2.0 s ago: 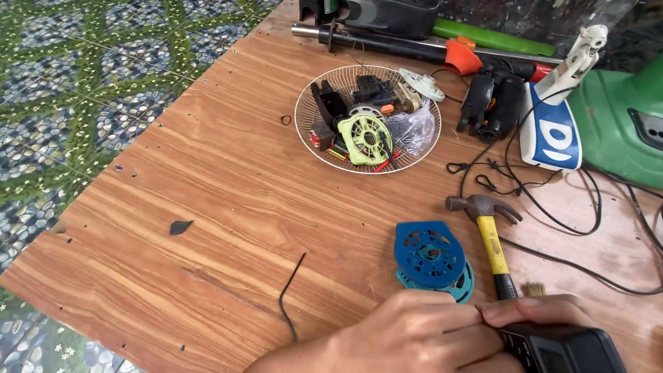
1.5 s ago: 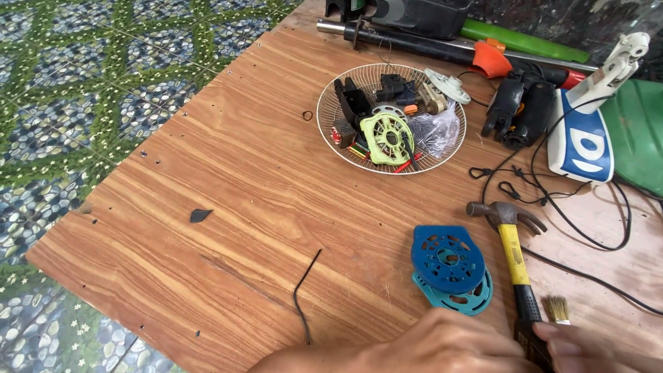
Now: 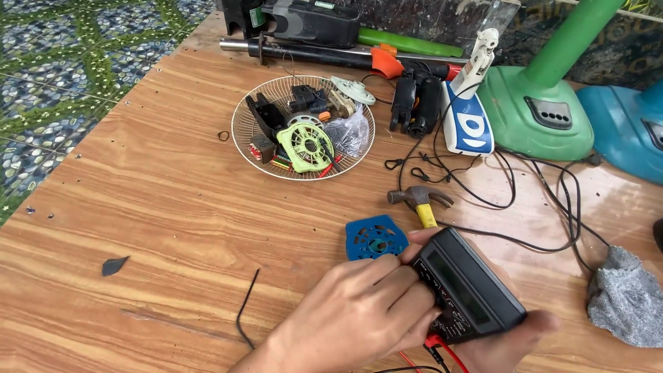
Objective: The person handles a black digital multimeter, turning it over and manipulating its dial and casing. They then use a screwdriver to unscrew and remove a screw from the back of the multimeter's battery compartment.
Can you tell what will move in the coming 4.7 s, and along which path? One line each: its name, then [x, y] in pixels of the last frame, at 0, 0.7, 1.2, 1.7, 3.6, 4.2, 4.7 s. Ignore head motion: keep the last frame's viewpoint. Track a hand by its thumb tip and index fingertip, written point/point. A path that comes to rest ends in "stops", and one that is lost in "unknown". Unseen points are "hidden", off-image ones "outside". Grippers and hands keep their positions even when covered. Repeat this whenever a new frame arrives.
black digital multimeter with test leads: [458, 294] [449, 289] [456, 295] [467, 330] [475, 310] [458, 301] [462, 314]
left hand: [439, 308]/[408, 308] [438, 306]/[410, 308] [438, 311]/[408, 313] [438, 322]/[412, 322] [448, 323]/[412, 321] [444, 321]/[407, 320] [437, 327]/[399, 320]
right hand: [554, 322]/[415, 239] [532, 272]/[412, 239] [550, 335]/[420, 243] [442, 325]/[438, 260] unknown

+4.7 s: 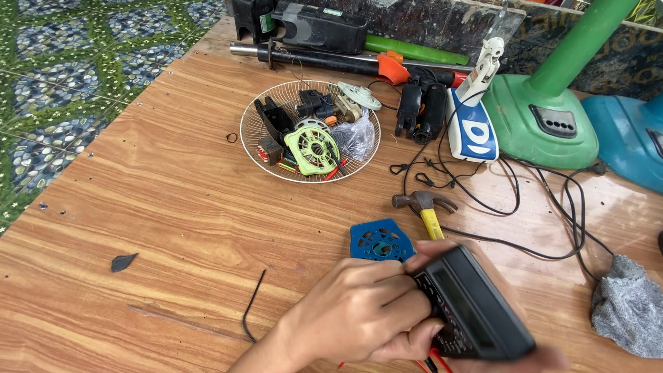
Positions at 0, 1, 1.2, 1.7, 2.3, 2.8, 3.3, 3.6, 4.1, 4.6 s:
black digital multimeter with test leads: [463, 309] [451, 283] [446, 283] [463, 274] [456, 271] [436, 277] [439, 279] [438, 278] [440, 272] [458, 265]
left hand: [438, 320]/[402, 315] [436, 302]/[401, 301] [435, 301]/[400, 302] [392, 273]/[386, 285] [416, 288]/[445, 277] [426, 283]/[436, 291] [428, 283]/[438, 293] [432, 283]/[438, 293] [432, 278]/[440, 282] [440, 278]/[446, 277]
right hand: [438, 330]/[427, 252] [536, 282]/[416, 235] [530, 277]/[416, 237] [557, 245]/[427, 218] [516, 218]/[415, 205] [456, 215]/[398, 224] [467, 219]/[405, 219] [468, 220]/[406, 220] [498, 227]/[423, 212] [530, 247]/[452, 210]

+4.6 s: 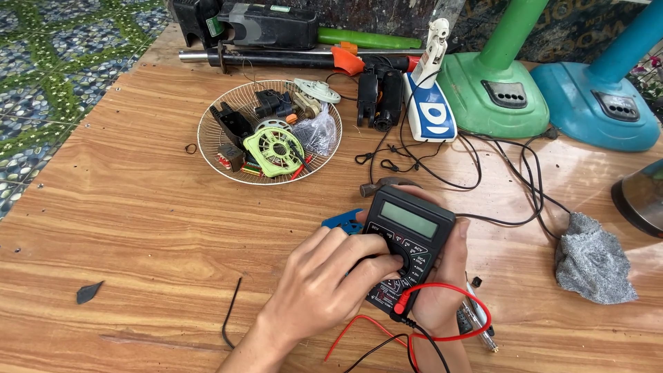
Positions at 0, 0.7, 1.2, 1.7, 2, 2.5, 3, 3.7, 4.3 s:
black digital multimeter with test leads: [404, 249] [423, 250] [420, 249] [419, 248] [417, 246] [400, 232] [389, 237] [388, 227] [390, 226]
left hand: [386, 264]/[395, 261] [400, 270]/[399, 261] [399, 269]/[392, 262] [396, 266]/[392, 257] [397, 265]/[389, 254] [383, 248]/[368, 242] [379, 251]/[364, 255] [377, 249]/[362, 246] [377, 249]/[365, 241]
right hand: [466, 222]/[397, 196] [493, 265]/[436, 205] [488, 271]/[444, 207] [477, 278]/[444, 209] [470, 285]/[446, 212] [443, 238]/[409, 184] [416, 240]/[390, 186] [423, 231]/[396, 179] [435, 217]/[401, 180]

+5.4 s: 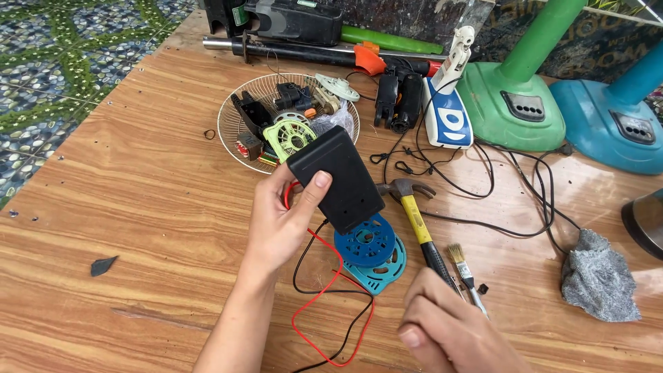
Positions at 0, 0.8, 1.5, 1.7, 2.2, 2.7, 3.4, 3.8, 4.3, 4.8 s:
black digital multimeter with test leads: [335, 180] [353, 184] [380, 245] [389, 271] [385, 240] [391, 251] [384, 244] [394, 249] [406, 249] [421, 251]
left hand: [327, 177]/[331, 158] [356, 188]/[345, 191] [371, 265]/[382, 225] [372, 282]/[381, 224] [390, 296]/[371, 193] [400, 305]/[383, 206] [375, 284]/[384, 201] [373, 284]/[401, 221] [387, 286]/[402, 251] [390, 285]/[404, 268]
right hand: [403, 327]/[410, 335] [359, 279]/[363, 297] [467, 250]/[445, 217] [443, 305]/[373, 194] [403, 293]/[382, 198] [413, 302]/[392, 206] [382, 291]/[398, 199] [377, 276]/[405, 204] [389, 282]/[419, 208] [399, 287]/[438, 214]

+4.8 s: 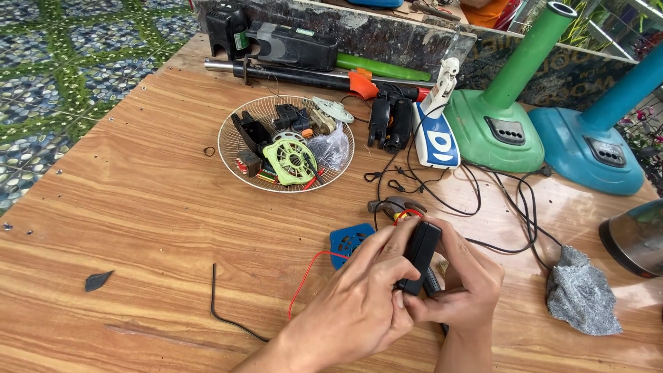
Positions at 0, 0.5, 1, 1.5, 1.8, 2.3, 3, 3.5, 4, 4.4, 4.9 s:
black digital multimeter with test leads: [420, 257] [410, 267] [420, 268] [427, 263] [422, 260] [418, 247] [438, 233] [432, 234] [431, 232] [438, 238] [462, 234]
left hand: [392, 290]/[405, 272] [402, 302]/[393, 263] [395, 298]/[398, 283] [392, 300]/[404, 291] [399, 295]/[398, 264] [401, 301]/[394, 226] [402, 275]/[406, 242] [393, 285]/[404, 256] [393, 283]/[404, 246] [394, 292]/[414, 248] [395, 287]/[432, 264]
right hand: [399, 293]/[433, 224] [400, 299]/[427, 227] [408, 299]/[437, 232] [407, 294]/[444, 228] [407, 299]/[435, 223] [448, 252]/[430, 198] [455, 243]/[418, 214] [441, 237]/[412, 214] [439, 238]/[414, 212] [433, 250]/[424, 225] [449, 246]/[450, 238]

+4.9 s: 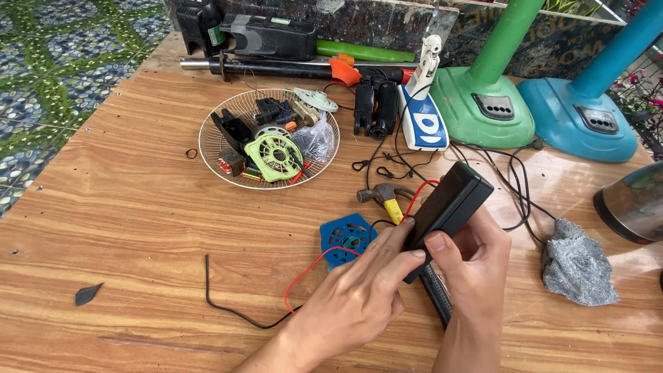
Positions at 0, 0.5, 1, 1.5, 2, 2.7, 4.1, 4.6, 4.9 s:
black digital multimeter with test leads: [444, 218] [444, 218] [447, 219] [443, 224] [438, 231] [381, 225] outside outside outside
clear-handled screwdriver: hidden hidden hidden hidden hidden hidden [491, 366] outside outside
left hand: [381, 277]/[414, 252] [381, 277]/[412, 257] [385, 282]/[413, 257] [413, 298]/[396, 225] [418, 280]/[390, 244] [396, 308]/[347, 196] outside/[331, 372] outside outside
right hand: [432, 231]/[435, 222] [433, 229]/[435, 223] [442, 233]/[439, 227] [481, 242]/[439, 191] [494, 234]/[420, 187] [409, 240]/[377, 220] outside outside outside

